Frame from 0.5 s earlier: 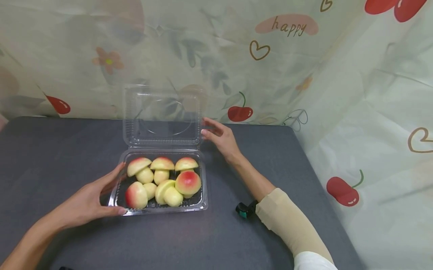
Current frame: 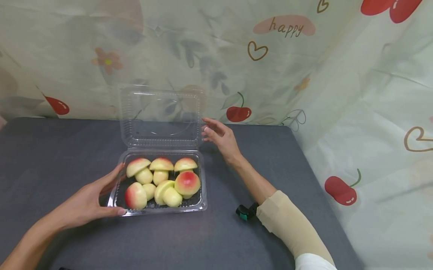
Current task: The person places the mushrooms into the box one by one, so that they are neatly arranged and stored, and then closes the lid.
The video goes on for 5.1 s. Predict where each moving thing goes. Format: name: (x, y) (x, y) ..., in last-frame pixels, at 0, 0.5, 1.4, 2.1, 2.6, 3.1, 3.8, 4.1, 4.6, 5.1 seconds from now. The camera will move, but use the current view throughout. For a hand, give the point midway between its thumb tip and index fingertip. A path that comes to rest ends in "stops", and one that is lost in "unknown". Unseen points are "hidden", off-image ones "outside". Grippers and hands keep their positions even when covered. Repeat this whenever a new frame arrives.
clear plastic hinged box lid: (162, 116) (162, 117) (159, 129) (155, 150) (157, 159) (159, 167) (159, 175) (160, 179) stops
left hand: (130, 184) (129, 184) (130, 184) (129, 183) (123, 182) (120, 186) (117, 184) (120, 186) (123, 189) (123, 192)
right hand: (205, 125) (210, 125) (210, 138) (206, 152) (206, 158) (206, 163) (205, 170) (204, 175) (205, 179) (204, 184)

